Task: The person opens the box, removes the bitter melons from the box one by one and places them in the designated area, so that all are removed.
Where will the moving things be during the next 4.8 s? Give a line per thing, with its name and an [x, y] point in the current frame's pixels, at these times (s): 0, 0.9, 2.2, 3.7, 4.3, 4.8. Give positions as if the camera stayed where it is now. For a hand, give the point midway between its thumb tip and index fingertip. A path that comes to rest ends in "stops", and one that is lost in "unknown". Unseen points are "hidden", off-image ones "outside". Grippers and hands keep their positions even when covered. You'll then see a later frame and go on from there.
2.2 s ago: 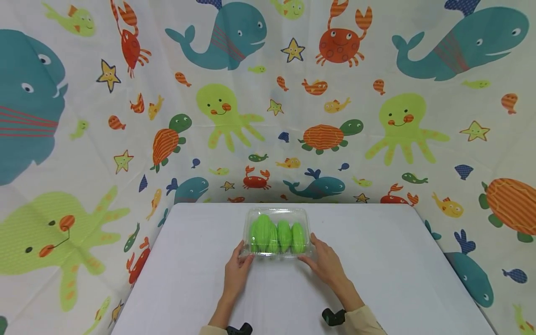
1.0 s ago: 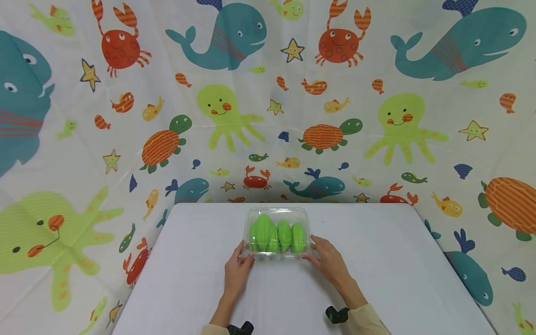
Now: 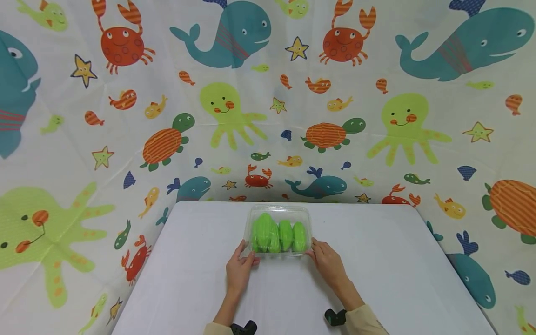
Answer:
right hand: [302, 252] [302, 249] [304, 239] [305, 215] [302, 209] [302, 208]

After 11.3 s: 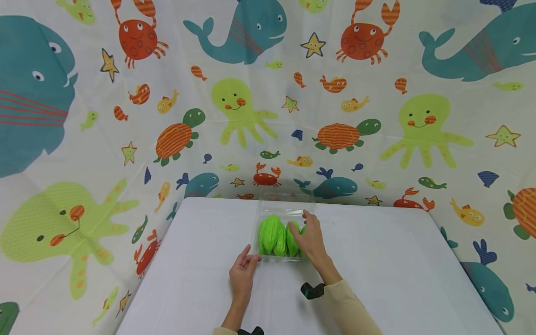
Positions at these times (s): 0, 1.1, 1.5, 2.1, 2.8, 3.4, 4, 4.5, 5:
right hand: [290, 218] [277, 224] [272, 227] [268, 231] [265, 233] [263, 235] [265, 237] [266, 236] [269, 236]

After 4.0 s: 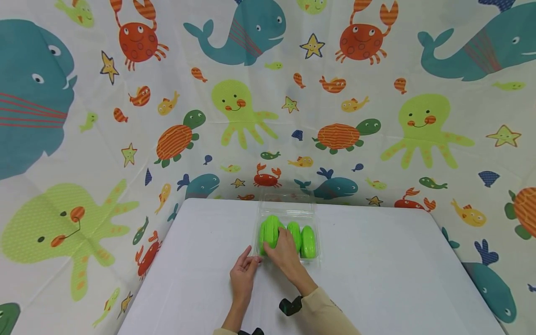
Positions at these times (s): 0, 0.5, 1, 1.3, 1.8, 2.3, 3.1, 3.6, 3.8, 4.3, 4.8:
green bitter melon: [271, 231] [272, 231] [275, 230] [277, 229] [281, 227] [285, 226] [295, 225] [301, 223] [304, 223] [313, 222] [322, 223]
right hand: [265, 237] [266, 237] [270, 236] [272, 235] [275, 233] [279, 231] [289, 231] [295, 229] [298, 229] [307, 229] [316, 228]

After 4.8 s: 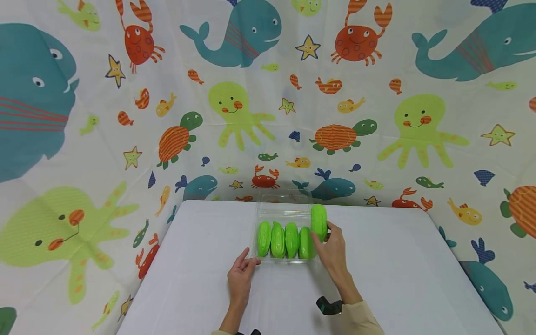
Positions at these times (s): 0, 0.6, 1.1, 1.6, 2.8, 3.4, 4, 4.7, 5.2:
green bitter melon: [319, 223] [328, 226] [331, 230] [332, 235] stops
right hand: [314, 229] [322, 231] [325, 234] [327, 240] [327, 245] [327, 245] [327, 244] [327, 241] [326, 238]

